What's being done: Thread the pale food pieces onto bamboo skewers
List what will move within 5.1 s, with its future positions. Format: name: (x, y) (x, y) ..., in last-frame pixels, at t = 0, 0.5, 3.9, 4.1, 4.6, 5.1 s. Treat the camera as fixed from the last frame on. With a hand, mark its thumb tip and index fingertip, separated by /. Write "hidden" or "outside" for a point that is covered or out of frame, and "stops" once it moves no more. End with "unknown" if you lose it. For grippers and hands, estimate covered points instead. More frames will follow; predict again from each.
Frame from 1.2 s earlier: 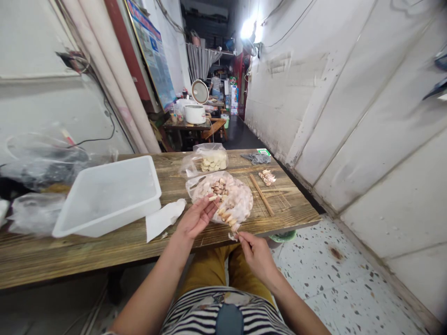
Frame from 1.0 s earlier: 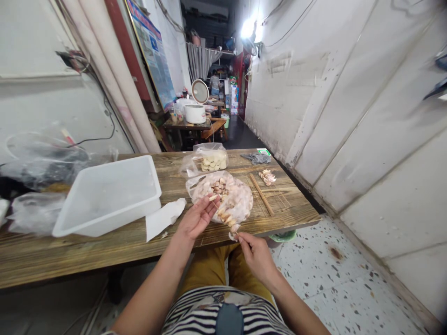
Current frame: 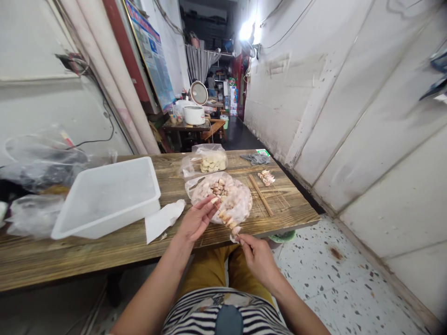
bamboo skewer loaded with pale food pieces: (228, 221) (228, 219) (261, 185) stops
thin bamboo skewer: hidden hidden (244, 231) (241, 224) (234, 227) (233, 223)
pale food piece: hidden hidden hidden (216, 187) (219, 192) (222, 197)
left hand: (214, 203)/(214, 197) (213, 204)/(215, 198) (220, 188)/(222, 189) (215, 183)/(218, 183) (217, 193)/(218, 188) (223, 201)/(223, 193)
right hand: (243, 241)/(232, 242) (243, 241)/(233, 241) (247, 245)/(242, 248) (245, 240)/(237, 239) (240, 241)/(234, 232) (239, 240)/(232, 235)

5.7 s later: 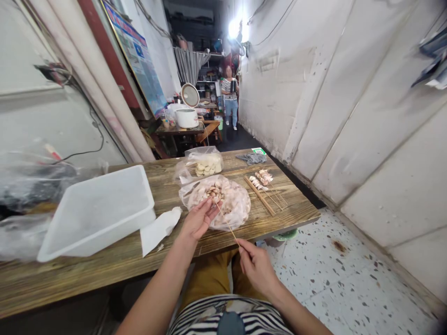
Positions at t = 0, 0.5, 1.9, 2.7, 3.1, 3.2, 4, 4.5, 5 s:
thin bamboo skewer: (228, 223) (227, 223) (226, 227) (233, 233) (244, 225) (246, 223) (242, 228) (229, 229) (228, 228)
pale food piece: (214, 200) (213, 200) (212, 202) (224, 216) (246, 226) (248, 227) (245, 233) (238, 239) (238, 241)
left hand: (212, 202)/(213, 199) (210, 201)/(212, 197) (207, 201)/(212, 200) (219, 211)/(223, 209) (230, 221)/(229, 211) (221, 213)/(219, 205) (218, 193)/(219, 192) (212, 204)/(213, 203) (209, 204)/(212, 200)
right hand: (240, 248)/(232, 240) (241, 248)/(231, 240) (241, 250)/(231, 241) (243, 249)/(233, 240) (248, 236)/(241, 238) (251, 236)/(244, 239) (248, 241)/(241, 246) (241, 249)/(234, 255) (241, 249)/(234, 254)

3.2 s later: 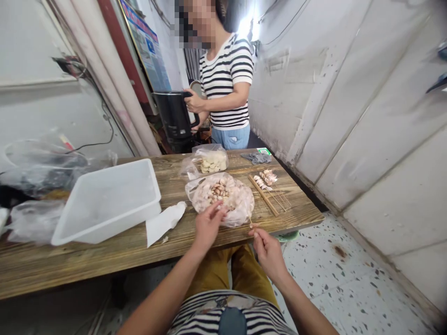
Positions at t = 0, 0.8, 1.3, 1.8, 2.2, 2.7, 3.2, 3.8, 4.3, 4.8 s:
thin bamboo skewer: (250, 221) (246, 226) (233, 226) (232, 225) (231, 226) (230, 226) (230, 226) (241, 229) (249, 224) (246, 225)
pale food piece: (252, 225) (249, 231) (242, 236) (241, 238) (241, 240) (241, 240) (241, 242) hidden hidden hidden
pale food piece: hidden hidden (218, 202) (217, 200) (215, 199) (215, 199) (216, 202) (241, 225) hidden hidden
left hand: (225, 210)/(224, 202) (223, 190)/(223, 189) (217, 200)/(218, 199) (214, 201)/(217, 197) (212, 198)/(218, 194) (212, 198)/(218, 195) (214, 201)/(217, 197) (240, 225)/(245, 220) (219, 190)/(221, 189) (215, 190)/(217, 190)
right hand: (254, 234)/(247, 236) (251, 239)/(244, 243) (244, 246)/(237, 251) (245, 246)/(237, 251) (244, 247)/(236, 254) (244, 247)/(236, 254) (244, 248)/(236, 255) (245, 239)/(237, 245) (253, 238)/(245, 242) (250, 240)/(243, 244)

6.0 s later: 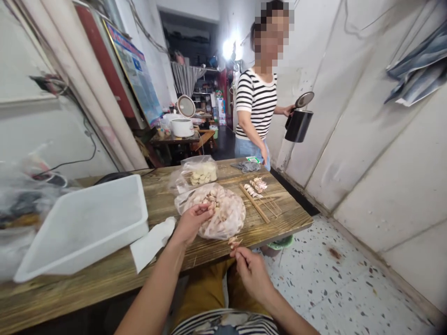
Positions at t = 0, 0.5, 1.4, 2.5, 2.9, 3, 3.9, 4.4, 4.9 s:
thin bamboo skewer: (232, 238) (228, 240) (224, 241) (222, 240) (220, 242) (219, 242) (216, 246) (229, 234) (239, 234)
pale food piece: (210, 207) (209, 206) (207, 208) (206, 209) (204, 214) (204, 213) (200, 216) (225, 229) hidden
left hand: (214, 212)/(211, 206) (212, 216)/(209, 201) (201, 209)/(205, 204) (202, 213)/(205, 207) (202, 217)/(205, 210) (201, 215)/(205, 209) (200, 216)/(205, 211) (216, 227)/(223, 220) (205, 206)/(209, 207)
right hand: (237, 255)/(230, 259) (237, 258)/(230, 264) (236, 263)/(228, 266) (237, 267)/(228, 272) (235, 269)/(226, 275) (233, 268)/(225, 274) (232, 272)/(224, 281) (237, 247)/(229, 253) (245, 251)/(238, 255)

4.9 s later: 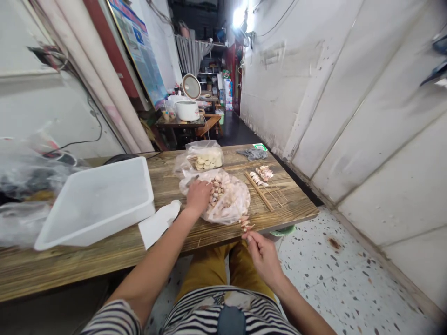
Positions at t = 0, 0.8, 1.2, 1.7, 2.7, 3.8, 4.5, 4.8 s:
thin bamboo skewer: (244, 221) (235, 226) (235, 228) (234, 226) (229, 230) (233, 230) (229, 230) (229, 230)
left hand: (210, 191)/(215, 192) (217, 199)/(219, 193) (217, 198)/(216, 191) (214, 199)/(216, 195) (208, 201)/(212, 195) (206, 200)/(208, 194) (208, 201)/(212, 195) (208, 203)/(212, 197)
right hand: (249, 237)/(242, 240) (243, 244)/(235, 247) (243, 245)/(235, 249) (242, 245)/(235, 249) (241, 251)/(233, 255) (246, 250)/(238, 256) (245, 253)/(237, 258) (244, 254)/(236, 260)

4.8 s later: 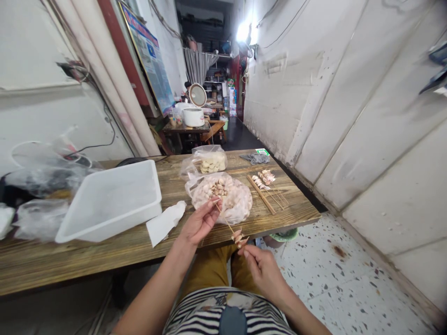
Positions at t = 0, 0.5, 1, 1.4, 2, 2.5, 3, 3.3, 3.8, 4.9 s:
thin bamboo skewer: (231, 229) (226, 227) (223, 228) (228, 230) (241, 220) (245, 221) (243, 223) (235, 225) stops
left hand: (212, 203)/(215, 197) (206, 200)/(212, 196) (205, 202)/(212, 197) (212, 207)/(218, 202) (211, 200)/(212, 199) (220, 196)/(220, 196) (221, 191)/(221, 190) (217, 192)/(219, 191) (214, 198)/(213, 194) (215, 198)/(215, 189)
right hand: (246, 252)/(238, 258) (240, 250)/(232, 256) (239, 254)/(231, 259) (236, 251)/(229, 255) (247, 235)/(240, 236) (250, 236)/(243, 239) (249, 239)/(242, 242) (243, 242)/(236, 246) stops

